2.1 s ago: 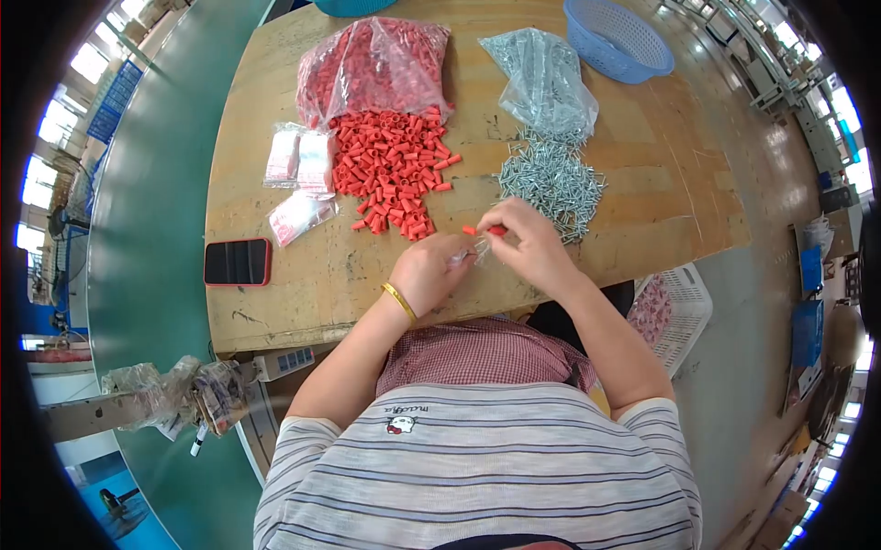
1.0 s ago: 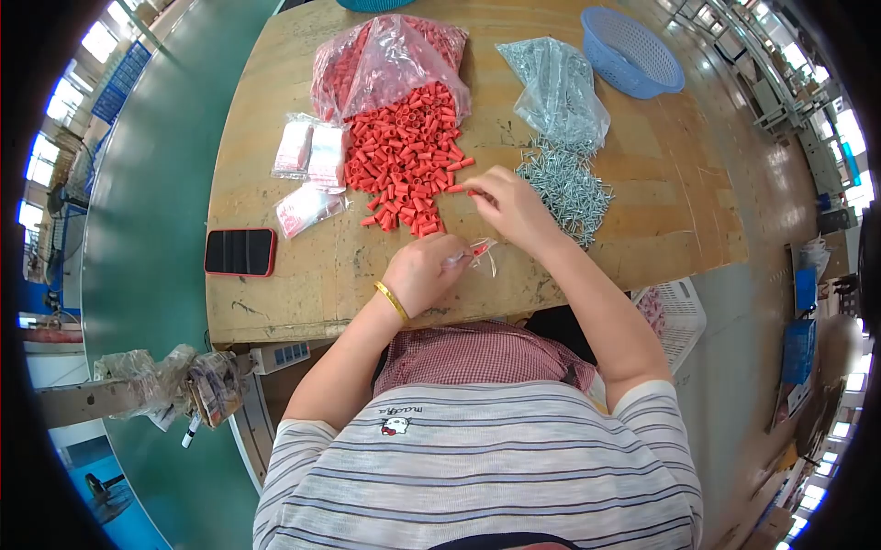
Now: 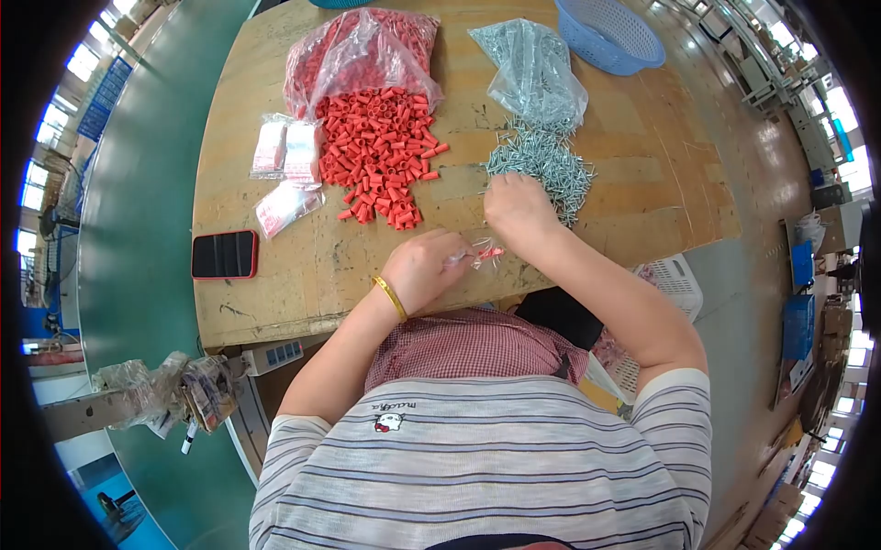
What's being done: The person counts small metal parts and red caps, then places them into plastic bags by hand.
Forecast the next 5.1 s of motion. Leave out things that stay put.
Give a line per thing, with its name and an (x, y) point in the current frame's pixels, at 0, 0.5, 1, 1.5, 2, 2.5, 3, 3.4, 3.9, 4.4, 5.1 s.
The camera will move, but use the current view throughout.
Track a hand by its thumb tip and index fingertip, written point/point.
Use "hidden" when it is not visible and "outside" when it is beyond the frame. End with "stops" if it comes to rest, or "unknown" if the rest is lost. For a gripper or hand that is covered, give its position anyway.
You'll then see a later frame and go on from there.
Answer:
small clear zip bag: (486, 254) (497, 245) (502, 234) (504, 241) (512, 245) (606, 265) hidden hidden hidden hidden hidden
small clear zip bag: hidden hidden hidden hidden hidden hidden (507, 281) (524, 260) (533, 267) (519, 269) (514, 250)
folded bunch of clear bags: (458, 257) (471, 246) (477, 240) (462, 225) (476, 227) (485, 234) (502, 246) (487, 249) (491, 249) (478, 248) (479, 246)
red plastic caps: (490, 253) (500, 243) (502, 232) (506, 248) hidden hidden hidden hidden hidden hidden hidden
left hand: (463, 262)/(464, 253) (473, 248)/(476, 239) (479, 241)/(485, 232) (484, 231)/(483, 228) (500, 230)/(498, 235) (505, 239)/(511, 233) (528, 258)/(520, 251) (512, 256)/(507, 256) (524, 253)/(527, 246) (508, 257)/(504, 258) (505, 255)/(494, 251)
right hand: (502, 209)/(502, 207) (505, 222)/(501, 219) (518, 230)/(512, 212) (519, 234)/(515, 235) (527, 241)/(527, 241) (621, 267)/(617, 269) (589, 288)/(589, 281) (538, 271)/(538, 270) (545, 258)/(539, 257) (530, 261)/(527, 255) (525, 254)/(530, 249)

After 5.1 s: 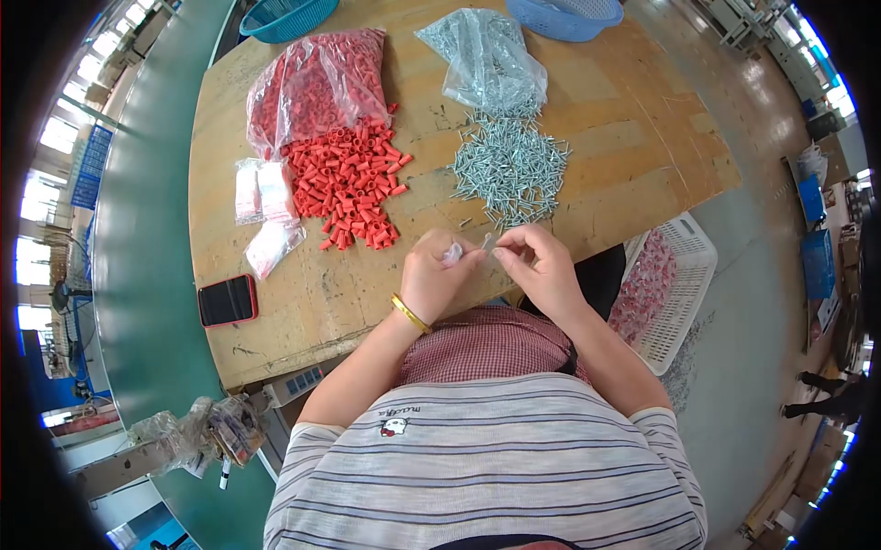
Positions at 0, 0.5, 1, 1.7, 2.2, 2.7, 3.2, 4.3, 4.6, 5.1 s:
small clear zip bag: (489, 250) (485, 257) (484, 258) (488, 281) (487, 274) (486, 267) (493, 247) (475, 256) (452, 264) (430, 251)
folded bunch of clear bags: (453, 253) (452, 256) (463, 271) (462, 282) (457, 277) (451, 272) (465, 252) (443, 261) (419, 270) (406, 260)
red plastic caps: hidden hidden hidden hidden hidden hidden hidden (393, 165) (394, 173) (398, 186)
small metal screws: hidden hidden hidden hidden hidden (501, 211) (500, 216) (477, 260) (454, 270) hidden
left hand: (480, 257)/(469, 254) (475, 257)/(473, 252) (467, 267)/(476, 252) (478, 281)/(477, 274) unknown
right hand: (500, 253)/(504, 246) (493, 255)/(495, 252) (497, 253)/(495, 255) (498, 266)/(501, 263) (519, 231)/(518, 225) (515, 220)/(514, 214) (504, 212)/(502, 212) (475, 190)/(473, 180) (399, 176)/(393, 166) (416, 189)/(412, 182)

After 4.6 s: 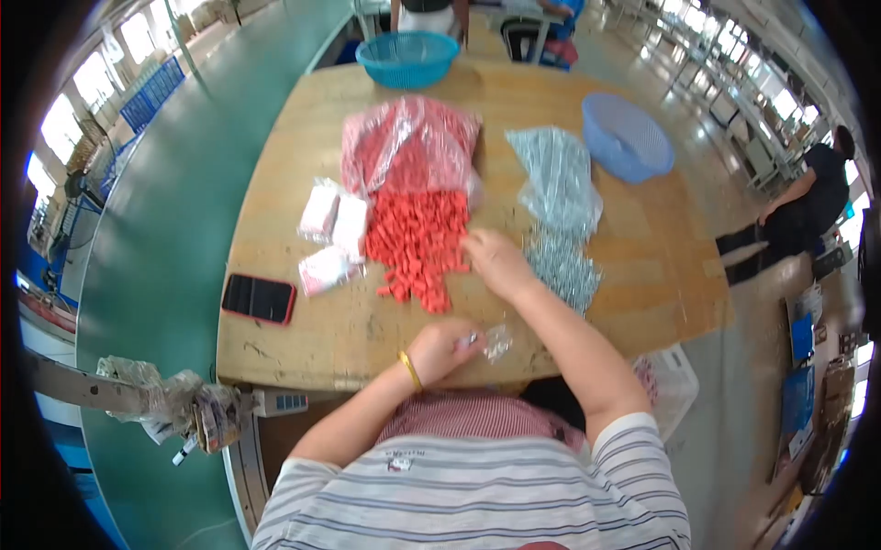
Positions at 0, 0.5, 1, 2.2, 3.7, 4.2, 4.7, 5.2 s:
small clear zip bag: (497, 342) (483, 327) (501, 324) (524, 324) hidden hidden hidden hidden
folded bunch of clear bags: (468, 340) (459, 328) (489, 324) (488, 312) (510, 349) (503, 344) stops
red plastic caps: (473, 254) (475, 266) hidden (525, 328) hidden hidden hidden hidden
left hand: (478, 344)/(479, 338) (468, 331)/(468, 324) (494, 321)/(495, 313) (510, 321)/(507, 319) (529, 358)/(521, 354) (520, 353)/(517, 352) (521, 347)/(517, 347) (519, 355)/(520, 346)
right hand: (470, 257)/(468, 247) (486, 273)/(485, 267) (517, 317)/(517, 312) (539, 319)/(537, 319) (537, 372)/(536, 361) (540, 357)/(540, 350) (543, 352)/(538, 349) (539, 358)/(539, 348)

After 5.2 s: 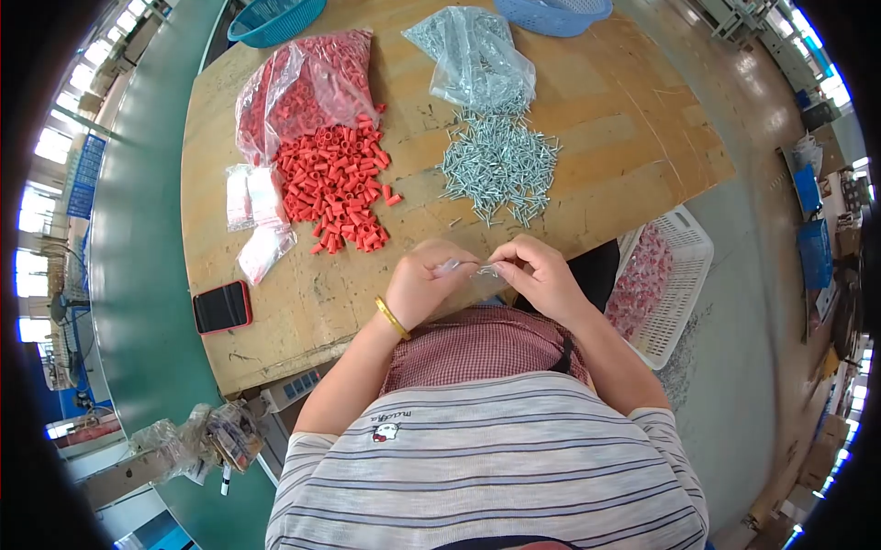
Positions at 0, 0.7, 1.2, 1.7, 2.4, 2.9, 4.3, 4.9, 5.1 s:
small clear zip bag: (487, 271) (476, 256) (476, 258) (478, 257) (478, 260) (480, 264) (473, 254) (462, 259) (451, 264)
folded bunch of clear bags: (446, 267) (444, 267) (445, 269) (452, 269) (453, 269) (452, 266) (451, 266) (439, 267) (428, 274)
left hand: (472, 272)/(470, 261) (474, 271)/(466, 272) (475, 271)/(463, 272) (471, 270)/(466, 263) (471, 266)/(465, 260) (465, 266)/(462, 256) (452, 266)/(453, 256) (441, 264)/(448, 252) (431, 273)/(433, 263)
right hand: (497, 269)/(494, 257) (484, 266)/(486, 258) (484, 268)/(487, 260) (485, 269)/(493, 265) (483, 268)/(489, 266) (489, 268)/(490, 268) (481, 233)/(482, 226) (471, 234)/(468, 225) (415, 211)/(406, 202)

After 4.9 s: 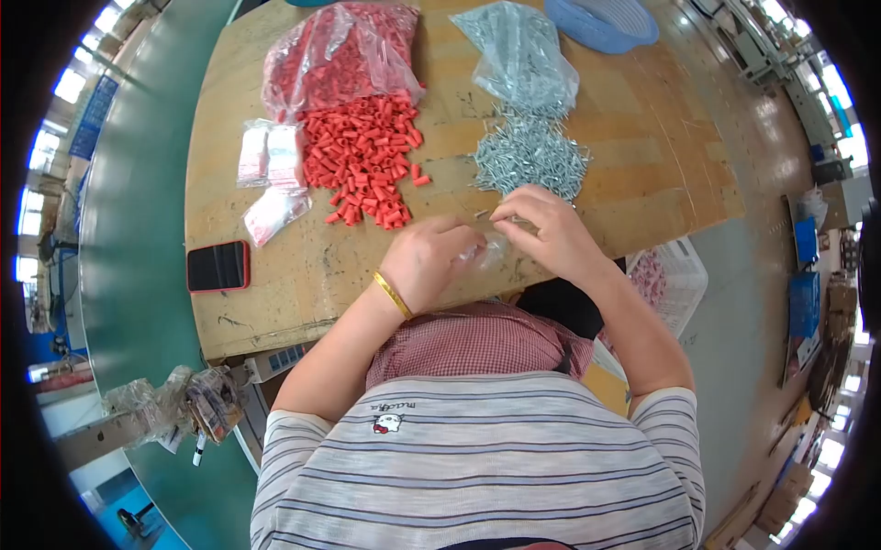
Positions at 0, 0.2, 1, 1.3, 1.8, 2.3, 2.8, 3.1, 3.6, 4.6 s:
small clear zip bag: (491, 252) (477, 255) (478, 235) (494, 237) (485, 231) (493, 234) (502, 237) (520, 250) hidden hidden
small clear zip bag: hidden hidden hidden hidden hidden hidden hidden hidden (495, 258) (514, 268)
folded bunch of clear bags: (467, 256) (452, 261) (449, 247) (471, 249) (464, 245) (445, 229) (463, 228) (487, 236) (476, 237) (477, 247)
red plastic caps: (418, 177) (418, 177) (489, 211) (502, 224) (498, 233) (493, 241) (500, 246) (520, 259) hidden hidden
left hand: (469, 253)/(479, 242) (456, 260)/(459, 251) (454, 238)/(455, 231) (479, 239)/(486, 228) (476, 240)/(477, 231) (475, 235)/(475, 232) (494, 235)/(495, 227) (517, 244)/(521, 239) (498, 248)/(498, 234) (506, 256)/(504, 257)
right hand: (504, 228)/(503, 218) (448, 195)/(441, 184) (495, 220)/(489, 209) (507, 231)/(500, 217) (505, 230)/(495, 215) (508, 232)/(506, 229) (514, 229)/(514, 231) (532, 240)/(533, 242) (663, 268)/(669, 259) (523, 255)/(520, 250)

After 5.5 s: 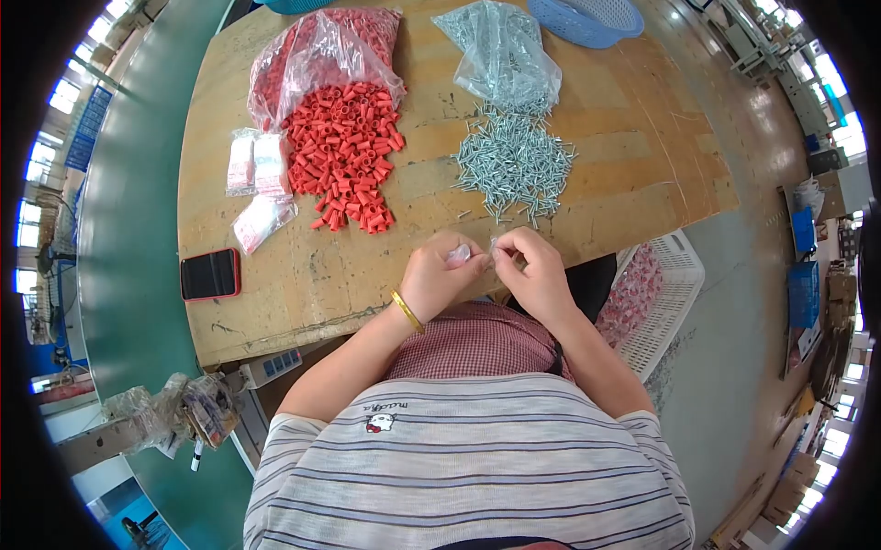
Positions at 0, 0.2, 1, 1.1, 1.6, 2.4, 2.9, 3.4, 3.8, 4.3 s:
small clear zip bag: (491, 252) (490, 253) (492, 258) (493, 255) (463, 242) (468, 233) (461, 244) (437, 274) (451, 259) (458, 247)
folded bunch of clear bags: (458, 254) (461, 255) (468, 268) (465, 267) (436, 257) (453, 254) (439, 259) (415, 291) (406, 275) hidden
red plastic caps: hidden hidden hidden hidden hidden hidden (374, 226) (363, 227) (395, 185) (480, 215)
left hand: (482, 259)/(474, 255) (482, 259)/(477, 252) (475, 272)/(484, 255) (476, 270)/(479, 255) (448, 258)/(446, 247) (451, 256)/(457, 240) (439, 260)/(447, 249) (420, 296)/(422, 289) (422, 273)/(425, 267) (457, 243)/(460, 241)
right hand: (497, 258)/(501, 251) (495, 261)/(501, 256) (499, 254)/(499, 258) (502, 251)/(502, 255) (496, 215)/(502, 206) (484, 239)/(481, 228) (472, 244)/(471, 234) (388, 233)/(378, 224) (403, 204)/(409, 199) (471, 227)/(475, 224)

